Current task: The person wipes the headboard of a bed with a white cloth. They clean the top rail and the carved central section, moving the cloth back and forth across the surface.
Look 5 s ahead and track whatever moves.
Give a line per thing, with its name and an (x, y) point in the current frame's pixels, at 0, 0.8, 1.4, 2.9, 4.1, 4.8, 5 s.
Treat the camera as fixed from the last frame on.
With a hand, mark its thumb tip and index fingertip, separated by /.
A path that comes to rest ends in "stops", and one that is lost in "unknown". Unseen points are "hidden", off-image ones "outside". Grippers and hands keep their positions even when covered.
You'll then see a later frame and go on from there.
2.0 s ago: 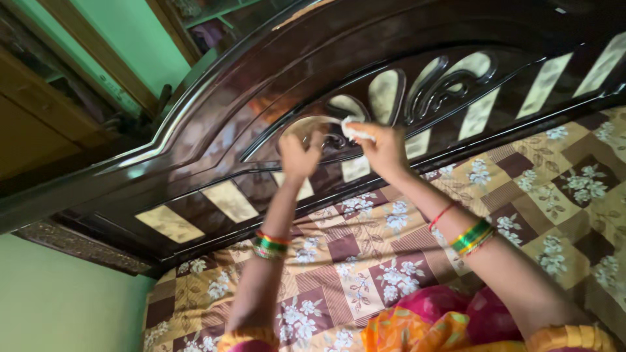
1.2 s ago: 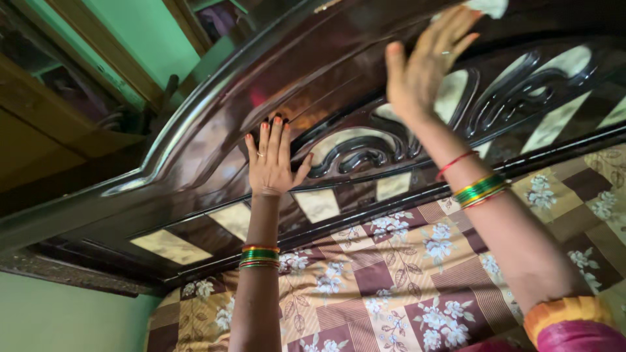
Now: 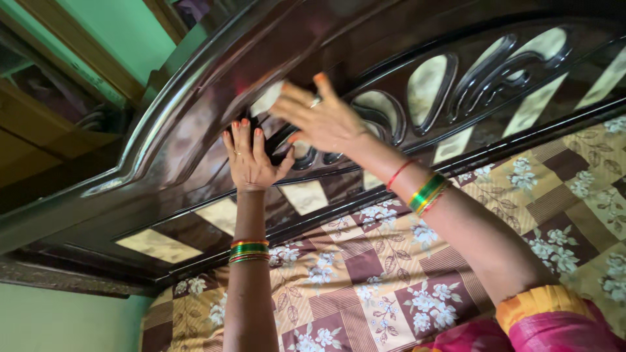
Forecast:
white cloth: (267, 99) (500, 9) (340, 73) (515, 18) (271, 153) (391, 193) (417, 211)
left hand: (292, 150)/(257, 128) (288, 151)/(255, 128) (285, 152)/(252, 130) (284, 154)/(246, 130) (287, 159)/(248, 128) (302, 177)/(262, 138) (297, 165)/(266, 138)
right hand: (290, 138)/(272, 101) (454, 15)/outside (301, 110)/(326, 73) (524, 31)/(516, 28) (283, 160)/(279, 151) (402, 191)/(395, 178) (420, 206)/(412, 194)

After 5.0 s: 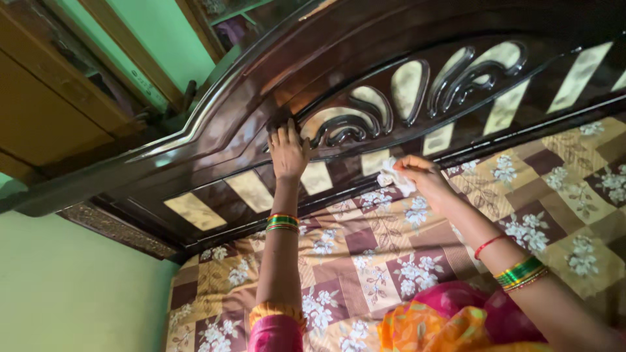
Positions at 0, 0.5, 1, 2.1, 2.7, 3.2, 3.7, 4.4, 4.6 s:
white cloth: (395, 176) (375, 106) (360, 107) (384, 120) (387, 124) (412, 116) (411, 128) hidden hidden
left hand: (310, 140)/(289, 118) (313, 140)/(290, 126) (305, 131)/(282, 123) (359, 124)/(344, 99) (362, 132)/(343, 100) (362, 132)/(345, 102) (362, 130)/(344, 101) (366, 128)/(351, 97) (363, 133)/(348, 102)
right hand: (397, 171)/(393, 163) (371, 113)/(370, 102) (362, 109)/(360, 102) (380, 123)/(380, 111) (389, 125)/(388, 109) (402, 131)/(402, 106) (420, 140)/(416, 120) (486, 161)/(484, 136) (487, 156)/(485, 132)

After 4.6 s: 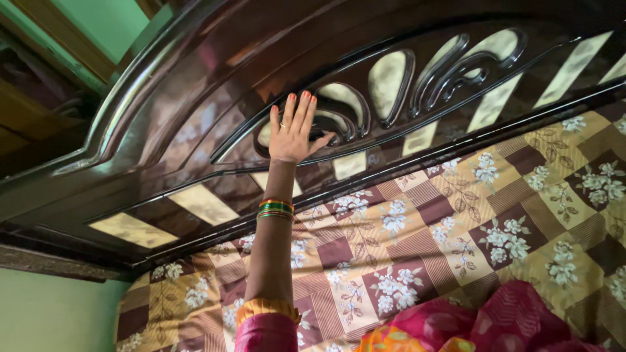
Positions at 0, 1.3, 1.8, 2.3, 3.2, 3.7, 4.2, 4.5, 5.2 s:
white cloth: hidden (387, 108) (384, 123) (413, 55) (391, 125) (397, 106) (376, 88) (382, 120) (377, 113)
left hand: (332, 130)/(311, 94) (336, 123)/(328, 91) (367, 123)/(358, 78) (367, 114)/(357, 78) (367, 112)/(358, 79) (368, 114)/(358, 78) (369, 114)/(358, 79) (365, 109)/(358, 78) (363, 114)/(359, 76)
right hand: (473, 156)/(471, 128) (389, 113)/(389, 89) (388, 140)/(386, 102) (416, 87)/(400, 58) (383, 138)/(391, 122) (408, 105)/(401, 102) (375, 88)/(378, 76) (383, 129)/(387, 107) (386, 138)/(386, 100)

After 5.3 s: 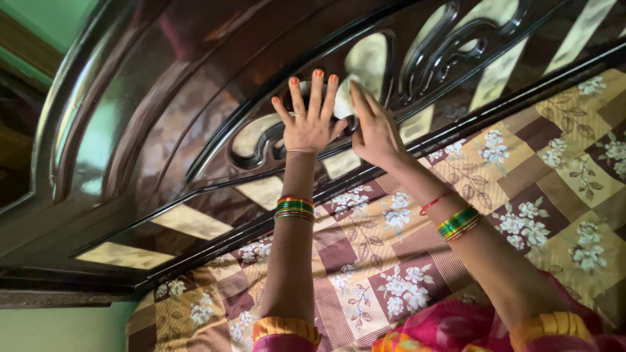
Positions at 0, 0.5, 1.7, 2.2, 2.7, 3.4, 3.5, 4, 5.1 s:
white cloth: (345, 98) (369, 63) (400, 65) (409, 41) (390, 76) (349, 72) (349, 75) (326, 28) (334, 25)
left hand: (346, 116)/(332, 78) (343, 109)/(332, 79) (344, 110)/(332, 79) (343, 110)/(331, 78) (344, 111)/(332, 80) (346, 112)/(339, 81) (348, 113)/(337, 80) (351, 115)/(319, 82) (356, 93)/(317, 48)
right hand: (364, 126)/(355, 83) (389, 86)/(379, 50) (411, 62)/(410, 57) (395, 56)/(402, 46) (397, 76)/(401, 70) (352, 89)/(356, 63) (350, 88)/(353, 67) (329, 61)/(322, 25) (335, 64)/(326, 32)

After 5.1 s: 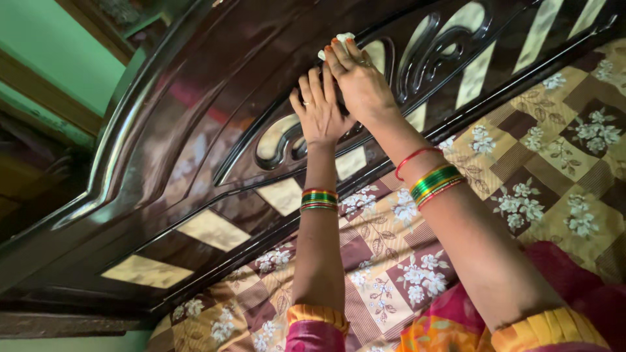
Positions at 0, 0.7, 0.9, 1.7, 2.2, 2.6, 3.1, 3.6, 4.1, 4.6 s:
white cloth: (336, 44) (334, 40) (335, 43) (347, 37) (370, 35) (391, 22) (415, 17) (405, 17) (374, 69) (377, 74)
left hand: (358, 102)/(322, 65) (355, 98)/(314, 61) (354, 94)/(315, 62) (348, 83)/(331, 59) (362, 112)/(358, 89) (372, 118)/(368, 94) (371, 105)/(344, 74) (357, 95)/(339, 81) (353, 99)/(338, 83) (351, 101)/(337, 84)
right hand: (338, 78)/(329, 50) (349, 102)/(329, 47) (342, 83)/(325, 49) (375, 57)/(357, 39) (389, 52)/(377, 38) (401, 37)/(387, 24) (419, 34)/(406, 19) (413, 25)/(403, 12) (372, 77)/(367, 68) (376, 90)/(378, 86)

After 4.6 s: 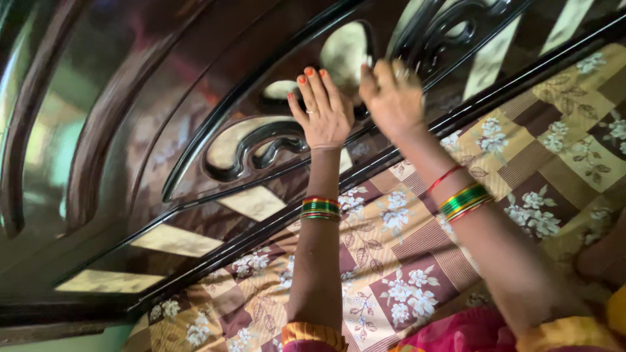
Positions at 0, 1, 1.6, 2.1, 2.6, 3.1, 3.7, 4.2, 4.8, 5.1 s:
white cloth: (369, 62) (391, 69) (401, 45) (412, 37) (423, 29) (410, 59) (396, 92) (390, 66) (467, 46) (434, 117)
left hand: (339, 93)/(320, 72) (341, 93)/(326, 69) (341, 94)/(328, 68) (342, 96)/(330, 68) (346, 98)/(337, 69) (347, 95)/(338, 65) (346, 93)/(338, 64) (355, 94)/(349, 69) (370, 111)/(353, 68) (402, 121)/(375, 95)
right hand: (367, 81)/(369, 77) (393, 74)/(403, 79) (400, 58)/(402, 54) (392, 98)/(399, 100) (422, 18)/(432, 32) (392, 88)/(399, 93) (405, 100)/(397, 89) (396, 50)/(393, 41) (496, 44)/(503, 30) (461, 102)/(459, 94)

